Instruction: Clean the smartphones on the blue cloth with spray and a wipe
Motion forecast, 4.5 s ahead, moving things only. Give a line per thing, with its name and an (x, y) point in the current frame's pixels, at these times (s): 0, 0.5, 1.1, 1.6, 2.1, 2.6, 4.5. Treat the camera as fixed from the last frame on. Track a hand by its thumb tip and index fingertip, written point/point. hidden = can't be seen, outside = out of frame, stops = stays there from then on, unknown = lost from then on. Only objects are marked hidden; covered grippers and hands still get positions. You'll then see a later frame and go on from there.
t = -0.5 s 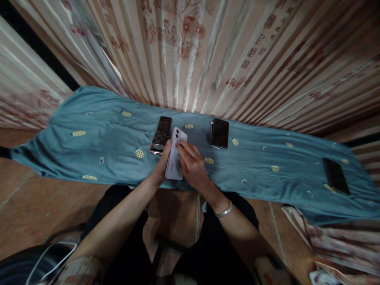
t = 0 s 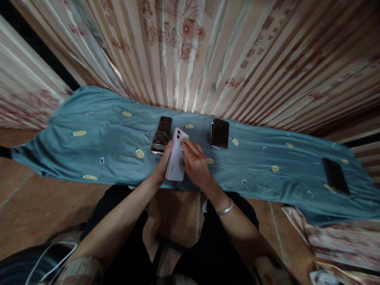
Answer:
white cleaning wipe: (182, 145) (190, 141) (182, 147) (178, 148) (177, 149) (175, 150) (174, 156)
left hand: (172, 142)/(183, 140) (176, 144)/(187, 144) (167, 138)/(177, 139) (167, 138)/(174, 136) (168, 141)/(181, 139) (169, 142)/(180, 140) (165, 138)/(177, 140)
right hand: (185, 153)/(177, 143) (191, 148)/(185, 137) (186, 153)/(178, 145) (183, 155)/(174, 147) (181, 157)/(172, 148) (180, 159)/(170, 148) (175, 163)/(167, 158)

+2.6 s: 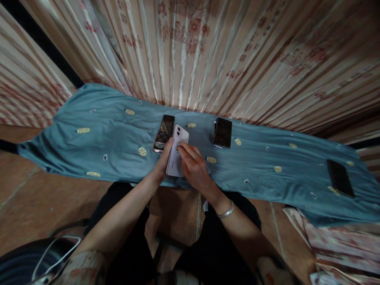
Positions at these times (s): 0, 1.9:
right hand: (182, 157)/(173, 147) (178, 162)/(170, 156)

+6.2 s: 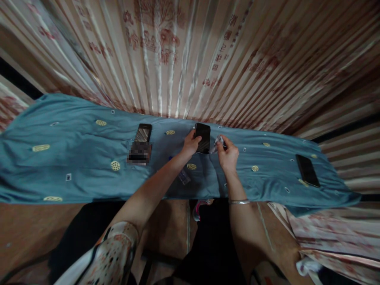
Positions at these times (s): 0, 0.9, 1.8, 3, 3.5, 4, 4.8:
white cleaning wipe: (218, 143) (168, 164) (159, 171) (153, 164) (151, 167) (149, 171) (164, 148)
small clear spray bottle with blue top: (180, 173) (180, 173) (180, 167) (163, 168) (175, 162) (173, 166) (168, 175)
left hand: (202, 137)/(202, 131) (168, 159)/(170, 157) (157, 161)/(156, 162) (156, 172)/(159, 162) (150, 168)/(152, 160) (145, 168)/(150, 165) (155, 163)/(137, 141)
right hand: (218, 142)/(217, 136) (168, 156)/(167, 153) (174, 160)/(172, 156) (161, 171)/(156, 160) (175, 166)/(169, 152) (155, 159)/(157, 170) (168, 140)/(169, 145)

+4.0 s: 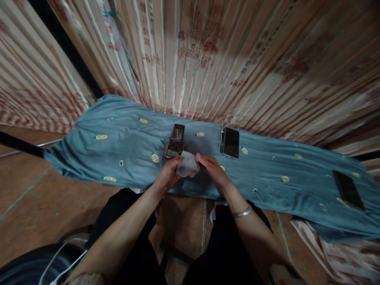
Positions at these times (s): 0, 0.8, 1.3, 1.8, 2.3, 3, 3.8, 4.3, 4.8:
white cleaning wipe: (188, 165) (198, 146) (195, 146) (192, 146) (193, 149) (201, 156) (198, 156) (198, 157) (191, 154)
folded black and rose-gold flip phone: (175, 150) (177, 149) (176, 150) (183, 152) (186, 161) (186, 161) (194, 166) (194, 168) (189, 166)
left hand: (185, 161)/(187, 159) (185, 159)/(172, 138) (182, 156)/(170, 143) (193, 158)/(178, 139) (193, 172)/(182, 144) (192, 173)/(179, 142) (199, 178)/(193, 144) (184, 155)/(201, 160) (186, 157)/(194, 155)
right hand: (195, 154)/(192, 165) (202, 139)/(203, 144) (199, 139)/(198, 146) (192, 152)/(190, 140) (199, 152)/(191, 147) (215, 150)/(196, 154) (199, 159)/(197, 153) (204, 160)/(200, 152) (194, 165)/(186, 154)

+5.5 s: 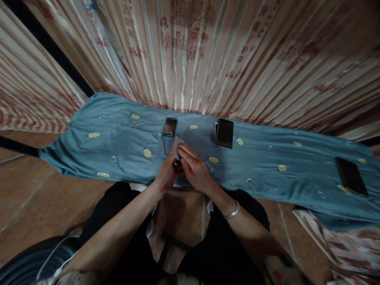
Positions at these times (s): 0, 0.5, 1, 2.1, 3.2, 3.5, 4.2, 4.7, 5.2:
white cleaning wipe: (178, 146) (184, 147) (183, 148) (194, 148) (185, 151) (186, 152) (187, 153) (183, 152) (183, 154)
folded black and rose-gold flip phone: (178, 158) (180, 154) (180, 153) (190, 141) (184, 140) (180, 139) (180, 141) (183, 144) (185, 141)
left hand: (179, 151)/(181, 143) (177, 146)/(183, 143) (184, 150)/(183, 146) (194, 141)/(187, 136) (183, 134)/(186, 142) (174, 131)/(183, 135) (171, 133)/(182, 139) (178, 138)/(185, 142) (177, 136)/(185, 141)
right hand: (182, 160)/(173, 148) (189, 157)/(180, 144) (185, 155)/(178, 147) (194, 148)/(193, 143) (187, 153)/(181, 148) (189, 153)/(183, 150) (188, 152)/(181, 149) (186, 153)/(178, 149) (186, 155)/(177, 151)

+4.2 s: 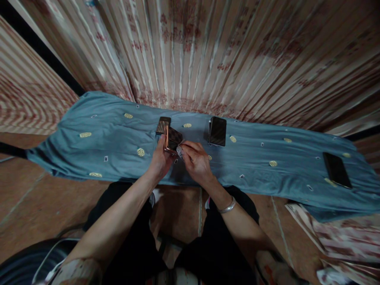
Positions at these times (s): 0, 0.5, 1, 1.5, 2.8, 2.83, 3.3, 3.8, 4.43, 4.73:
white cleaning wipe: (180, 151) (176, 150) (176, 152) (180, 151) (186, 144) (185, 144) (184, 141) (181, 149) (180, 153) (184, 148)
folded black and rose-gold flip phone: (173, 139) (176, 142) (178, 139) (177, 138) (182, 149) (181, 149) (184, 155) (182, 155) (179, 154) (182, 157)
left hand: (164, 132)/(175, 137) (171, 137)/(178, 140) (170, 134)/(178, 139) (169, 129)/(177, 136) (175, 142)/(186, 140) (176, 142)/(186, 140) (182, 144)/(187, 141) unknown
right hand: (181, 150)/(174, 147) (179, 151)/(171, 147) (178, 152)/(170, 149) (182, 152)/(174, 148) (188, 145)/(182, 139) (187, 145)/(181, 139) (187, 142)/(180, 137) (186, 149)/(175, 144) (184, 152)/(173, 150) (187, 147)/(178, 146)

